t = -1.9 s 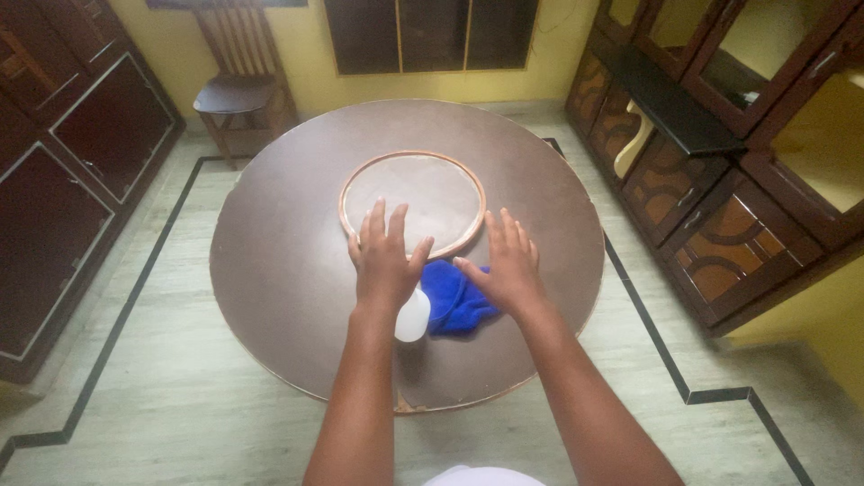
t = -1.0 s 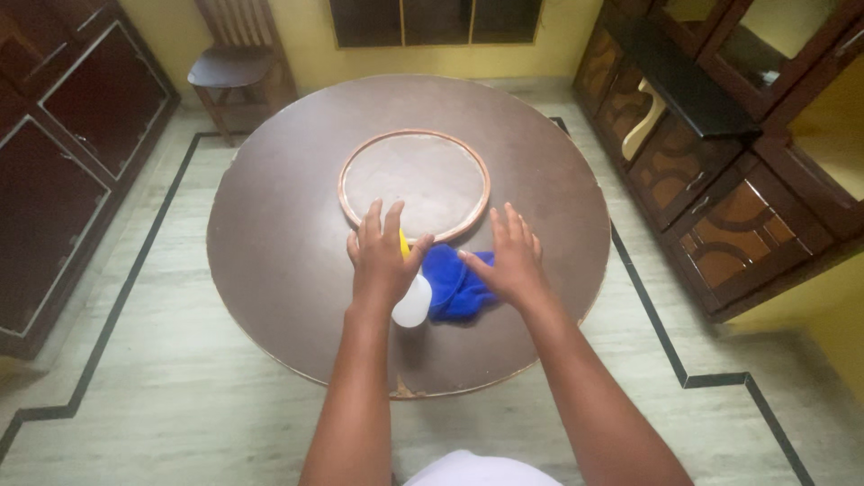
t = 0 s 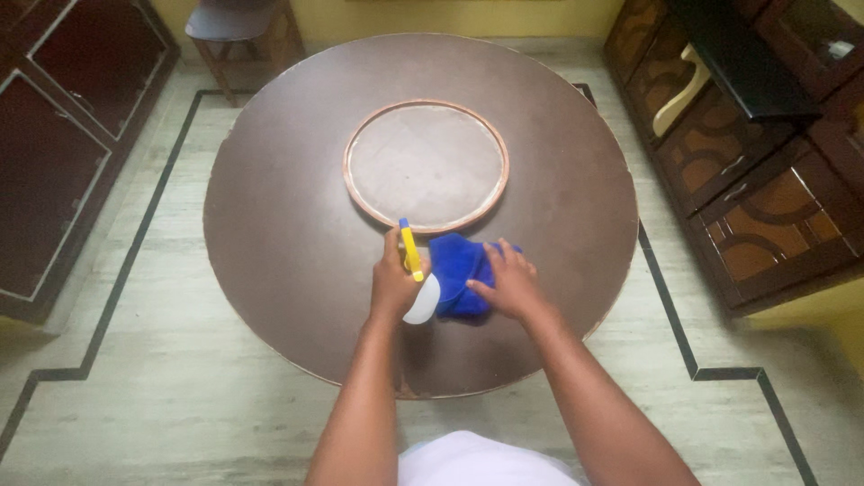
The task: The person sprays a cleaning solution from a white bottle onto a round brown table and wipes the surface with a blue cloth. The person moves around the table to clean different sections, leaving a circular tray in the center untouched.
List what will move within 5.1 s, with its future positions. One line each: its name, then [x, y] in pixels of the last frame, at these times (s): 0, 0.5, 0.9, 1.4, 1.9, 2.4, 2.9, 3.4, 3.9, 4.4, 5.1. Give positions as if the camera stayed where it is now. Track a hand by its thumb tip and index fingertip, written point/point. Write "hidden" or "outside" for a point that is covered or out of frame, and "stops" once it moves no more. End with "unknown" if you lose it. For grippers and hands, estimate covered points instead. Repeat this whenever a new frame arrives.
blue cloth: [467, 275] [467, 275] [465, 263] [473, 269] [476, 269] [484, 267] [498, 277] [507, 299] [549, 315] [556, 305] [603, 239]
left hand: [426, 259]/[402, 226] [425, 250]/[410, 228] [422, 247]/[409, 229] [420, 247]/[407, 227] [425, 250]/[408, 227] [441, 288]/[390, 246] [479, 279]/[494, 290] [487, 272]/[481, 262] [549, 294]/[529, 260] [521, 261]/[525, 251] [571, 248]/[566, 247]
right hand: [469, 285]/[489, 243] [458, 316]/[457, 265] [464, 312]/[450, 273] [473, 298]/[463, 274] [493, 265]/[488, 266] [497, 264]/[505, 241] [513, 282]/[505, 257] [531, 276]/[531, 264] [546, 275]/[547, 252] [594, 260]/[599, 250] [573, 239]/[542, 233]

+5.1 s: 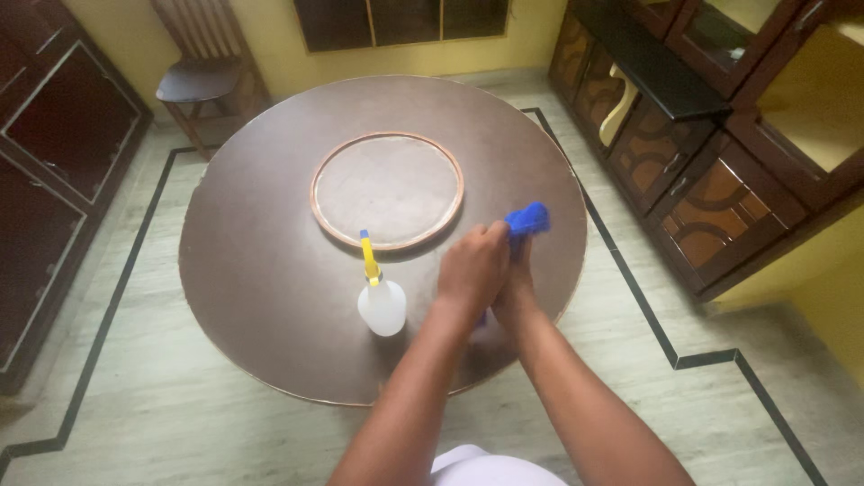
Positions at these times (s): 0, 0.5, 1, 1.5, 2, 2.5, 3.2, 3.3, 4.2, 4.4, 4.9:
white spray bottle with yellow nozzle: [381, 300] [381, 300] [381, 300] [381, 300] [393, 308] [380, 375] outside outside outside outside outside
blue cloth: [521, 227] [511, 257] [514, 266] [508, 262] [499, 262] [507, 271] [520, 300] [520, 304] [485, 448] [494, 483] outside
left hand: [500, 240]/[497, 241] [537, 285]/[541, 276] [388, 224]/[352, 198] [402, 270]/[354, 234] [399, 253]/[392, 242] [387, 314]/[386, 298] [342, 398]/[336, 403] [335, 405]/[330, 407] outside [349, 478]/[346, 477] [378, 424]/[373, 425]
right hand: [515, 238]/[488, 236] [503, 281]/[513, 272] [461, 251]/[462, 231] [459, 242]/[460, 233] [442, 239]/[449, 236] [448, 254]/[456, 251] [464, 280]/[474, 279] [463, 287]/[472, 285] [424, 416]/[436, 415] [429, 445]/[444, 443] [470, 442]/[491, 446]

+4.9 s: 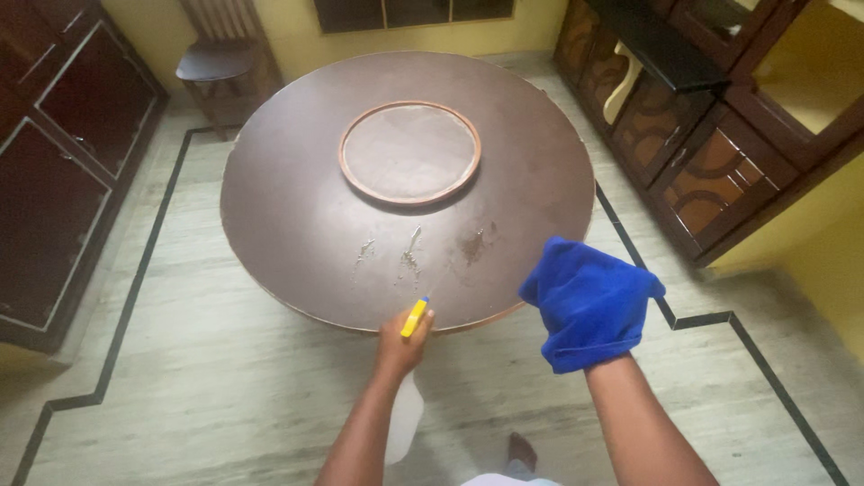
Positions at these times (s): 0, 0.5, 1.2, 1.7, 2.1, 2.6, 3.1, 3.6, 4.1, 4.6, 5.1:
white spray bottle with yellow nozzle: [405, 402] [410, 367] [418, 388] [420, 364] [378, 312] [322, 279] [285, 280] [261, 281] [260, 273] [278, 264] [323, 248]
blue cloth: [590, 304] [608, 278] [607, 258] [587, 237] [556, 225] [526, 243] [474, 248] [416, 247] [379, 247] [380, 264] [407, 259]
left hand: [430, 313]/[423, 319] [419, 281]/[413, 298] [399, 305]/[396, 321] [394, 287]/[393, 304] [363, 249]/[363, 268] [321, 227]/[322, 245] [288, 234]/[290, 251] [266, 236]/[269, 251] [259, 232]/[265, 244] [279, 223]/[283, 238] [318, 210]/[320, 224]
right hand: [530, 272]/[546, 274] [552, 247]/[567, 249] [560, 249]/[563, 246] [556, 232]/[562, 232] [528, 233]/[538, 215] [488, 232]/[506, 213] [434, 248]/[455, 225] [378, 252]/[394, 227] [341, 263]/[350, 233] [360, 296]/[351, 273] [398, 284]/[397, 267]

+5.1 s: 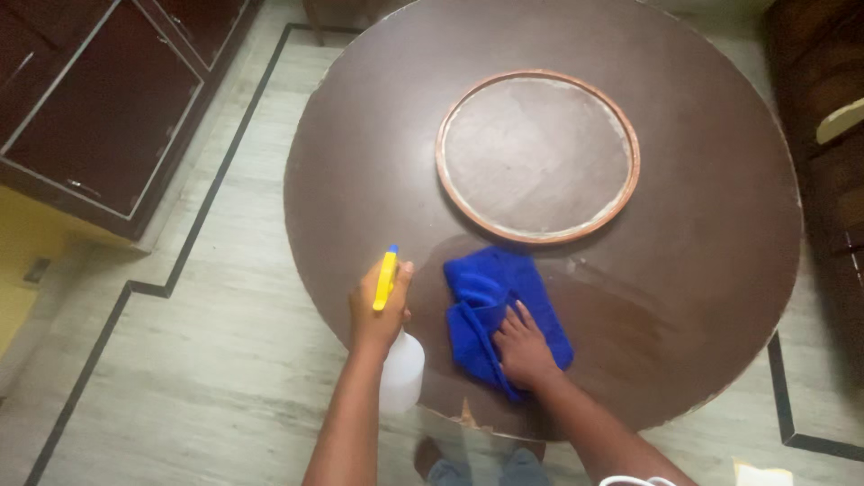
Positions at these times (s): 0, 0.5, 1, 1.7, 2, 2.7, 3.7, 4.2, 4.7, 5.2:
white spray bottle with yellow nozzle: [401, 358] [459, 345] [477, 341] [414, 353] [364, 356] [327, 366] [467, 409] [538, 414] [533, 433] [493, 455]
blue cloth: [504, 317] [604, 305] [670, 289] [556, 286] [507, 286] [434, 311] [547, 345] [640, 346] [659, 342] [621, 361]
left hand: [409, 264]/[406, 278] [463, 253]/[457, 261] [483, 249]/[474, 260] [420, 263]/[417, 276] [371, 266]/[370, 278] [333, 274]/[335, 287] [482, 307]/[473, 316] [554, 309]/[540, 319] [543, 326]/[529, 336] [503, 347]/[492, 356]
right hand: [482, 352]/[487, 321] [584, 328]/[597, 321] [648, 308]/[658, 299] [504, 300]/[519, 287] [449, 287]/[469, 254] [400, 354]/[404, 334] [529, 404]/[541, 367] [616, 393]/[633, 365] [628, 385]/[649, 355] [567, 414]/[583, 368]

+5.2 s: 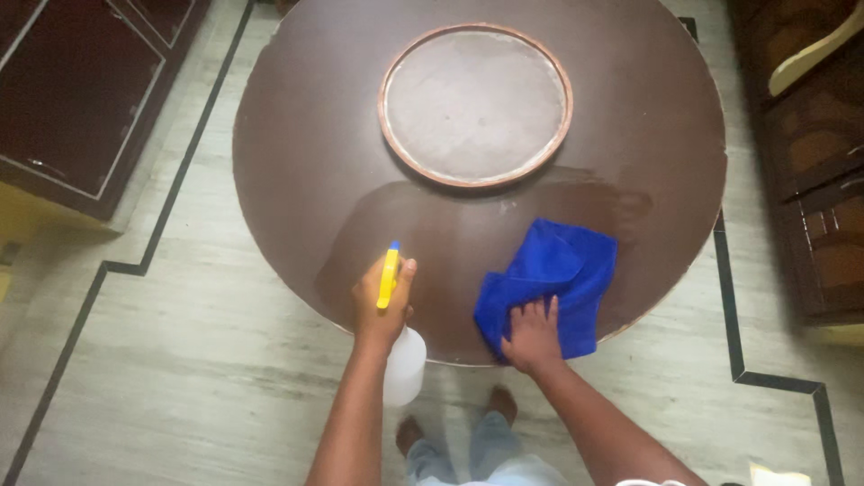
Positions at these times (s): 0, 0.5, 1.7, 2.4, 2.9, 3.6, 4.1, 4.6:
white spray bottle with yellow nozzle: [404, 352] [342, 379] [264, 381] [340, 370] [416, 357] [421, 347] [402, 335] [355, 333]
blue cloth: [549, 289] [476, 301] [412, 302] [510, 302] [575, 287] [594, 229] [572, 203] [492, 219]
left hand: [411, 260]/[407, 272] [347, 285]/[347, 294] [274, 290]/[278, 299] [339, 275]/[339, 285] [412, 261]/[409, 268] [401, 258]/[398, 265] [382, 251]/[381, 259] [328, 252]/[330, 260]
right hand: [500, 338]/[517, 298] [424, 350]/[442, 311] [385, 363]/[397, 318] [480, 345]/[506, 310] [544, 323]/[572, 291] [559, 257]/[583, 230] [524, 235]/[544, 211] [436, 246]/[458, 225]

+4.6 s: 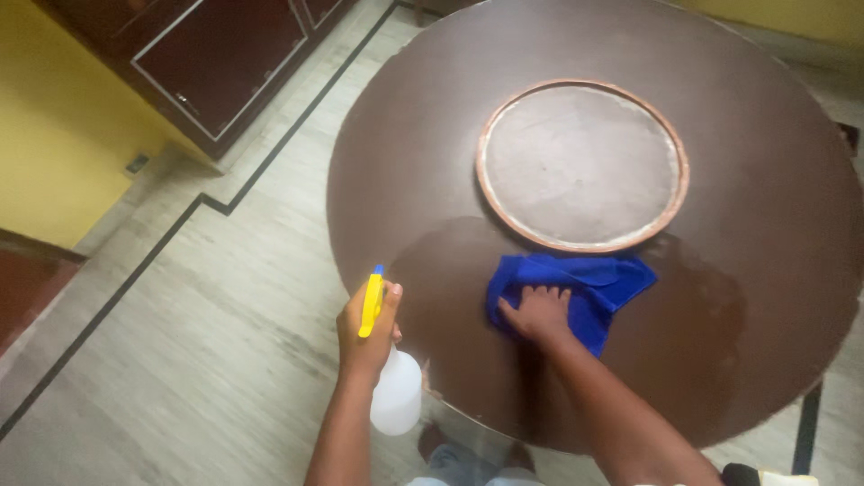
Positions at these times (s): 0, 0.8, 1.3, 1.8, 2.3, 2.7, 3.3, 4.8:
white spray bottle with yellow nozzle: [396, 378] [330, 381] [308, 384] [306, 385] [343, 374] [397, 382] [464, 401] [499, 431]
blue cloth: [568, 294] [454, 273] [428, 274] [478, 251] [495, 291] [508, 326] [622, 316] [591, 307]
left hand: [397, 285]/[395, 292] [326, 293]/[329, 303] [306, 296]/[311, 308] [308, 295]/[311, 308] [355, 284]/[355, 294] [422, 288]/[418, 297] [479, 303]/[472, 311] [484, 332]/[477, 335]
right hand: [499, 302]/[529, 287] [395, 316]/[423, 279] [388, 318]/[404, 279] [446, 257]/[475, 238] [454, 326]/[486, 292] [473, 371]/[504, 335] [586, 338]/[623, 314] [534, 332]/[550, 321]

